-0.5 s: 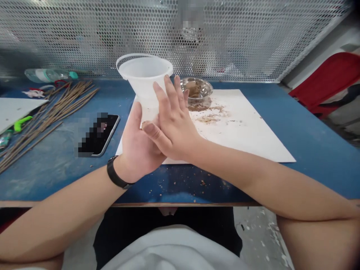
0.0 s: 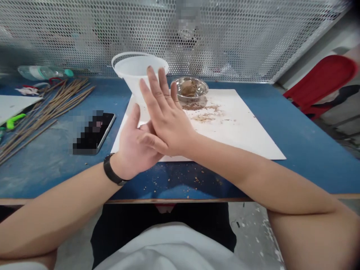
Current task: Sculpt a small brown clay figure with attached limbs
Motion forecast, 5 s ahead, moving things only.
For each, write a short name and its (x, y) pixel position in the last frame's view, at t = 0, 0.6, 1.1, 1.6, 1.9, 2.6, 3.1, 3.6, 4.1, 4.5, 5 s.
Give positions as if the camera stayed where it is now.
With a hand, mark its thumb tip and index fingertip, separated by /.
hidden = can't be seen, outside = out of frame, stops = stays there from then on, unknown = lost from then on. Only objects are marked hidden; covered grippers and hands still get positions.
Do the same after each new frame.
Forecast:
rolled brown clay strip: hidden (163, 131) (158, 126) (159, 109) (164, 114) (163, 112) (165, 116) (165, 112) (163, 115) (163, 113) (167, 113)
small brown clay lump: hidden hidden hidden (144, 127) (144, 126) (156, 112) hidden hidden hidden hidden hidden
right hand: (120, 148)/(126, 100) (153, 95)/(156, 85) (159, 125)/(155, 125) (160, 111)/(157, 112) (166, 116)/(161, 116) (161, 116)/(157, 115) (166, 117)/(164, 119) (164, 116)/(164, 115) (163, 118)/(159, 120) (164, 116)/(161, 117) (167, 116)/(165, 116)

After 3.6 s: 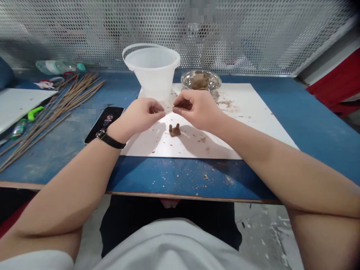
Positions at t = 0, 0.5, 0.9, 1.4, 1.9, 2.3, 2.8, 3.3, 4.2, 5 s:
rolled brown clay strip: (175, 106) (173, 109) (172, 107) (176, 107) (174, 106) (173, 105) (175, 105) (188, 104) hidden hidden
left hand: (165, 115)/(162, 118) (173, 110)/(173, 116) (173, 111)/(170, 115) (166, 114)/(165, 117) (168, 111)/(165, 115) (172, 109)/(169, 111) (176, 99)/(174, 112) (178, 109)/(176, 113) (172, 107)/(167, 109) (164, 126)/(162, 122)
right hand: (174, 111)/(174, 109) (173, 112)/(168, 114) (173, 110)/(170, 111) (176, 111)/(175, 111) (172, 109)/(171, 108) (175, 112)/(167, 102) (170, 106)/(166, 102) (188, 107)/(183, 110) (215, 116)/(214, 110) (212, 112)/(215, 99)

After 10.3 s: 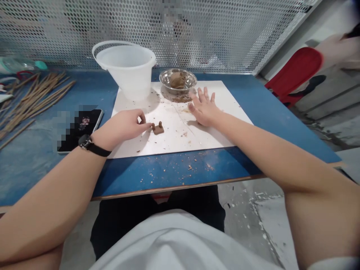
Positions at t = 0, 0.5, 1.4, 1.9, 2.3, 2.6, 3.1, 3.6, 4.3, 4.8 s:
rolled brown clay strip: hidden hidden hidden hidden hidden hidden (204, 121) (190, 116) (172, 127) (173, 128)
left hand: (152, 125)/(143, 126) (151, 125)/(143, 126) (152, 125)/(143, 126) (152, 124)/(143, 126) (152, 125)/(144, 126) (152, 124)/(144, 126) (152, 125)/(143, 126) (149, 117)/(145, 115) (172, 132)/(169, 137) (173, 130)/(168, 136)
right hand: (184, 104)/(191, 93) (186, 141)/(198, 124) (186, 129)/(194, 112) (180, 113)/(183, 102) (190, 135)/(193, 116) (187, 129)/(193, 113) (193, 106)/(197, 109) (194, 119)/(193, 121) (167, 133)/(174, 129) (169, 129)/(172, 128)

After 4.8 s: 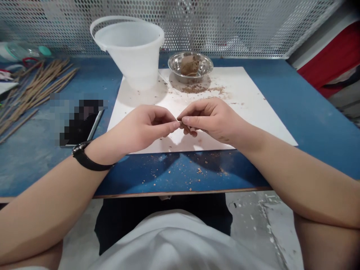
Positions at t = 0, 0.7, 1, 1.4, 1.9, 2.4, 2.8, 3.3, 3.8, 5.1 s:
rolled brown clay strip: (181, 124) (180, 125) (179, 126) (182, 131) (178, 118) (178, 114) (178, 115) (225, 125) hidden hidden
left hand: (181, 126)/(174, 133) (184, 130)/(179, 129) (185, 129)/(179, 128) (187, 134)/(181, 128) (186, 128)/(174, 120) (180, 122)/(172, 119) (181, 124)/(173, 118) (179, 123)/(174, 115) (161, 97)/(156, 96) (158, 98)/(154, 101)
right hand: (175, 125)/(180, 124) (173, 128)/(181, 123) (173, 128)/(180, 120) (174, 132)/(180, 123) (175, 126)/(178, 120) (174, 122)/(178, 114) (179, 118)/(177, 115) (225, 125)/(219, 124) (198, 106)/(199, 92) (194, 116)/(197, 100)

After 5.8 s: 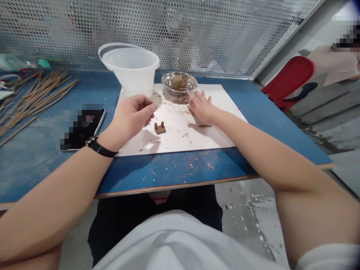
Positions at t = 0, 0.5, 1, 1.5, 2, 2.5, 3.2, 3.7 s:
rolled brown clay strip: (205, 125) (205, 125) (205, 125) (203, 127) (177, 117) (177, 115) (180, 116) (161, 102)
left hand: (157, 108)/(155, 112) (159, 111)/(157, 117) (160, 112)/(157, 116) (173, 126)/(168, 130) (182, 126)/(174, 131) (178, 124)/(174, 124) (182, 127)/(175, 126) (168, 111)/(161, 104)
right hand: (185, 103)/(186, 93) (186, 133)/(189, 116) (192, 92)/(189, 97) (203, 127)/(201, 130) (174, 129)/(177, 124) (175, 127)/(176, 122) (180, 107)/(180, 116) (159, 114)/(163, 110)

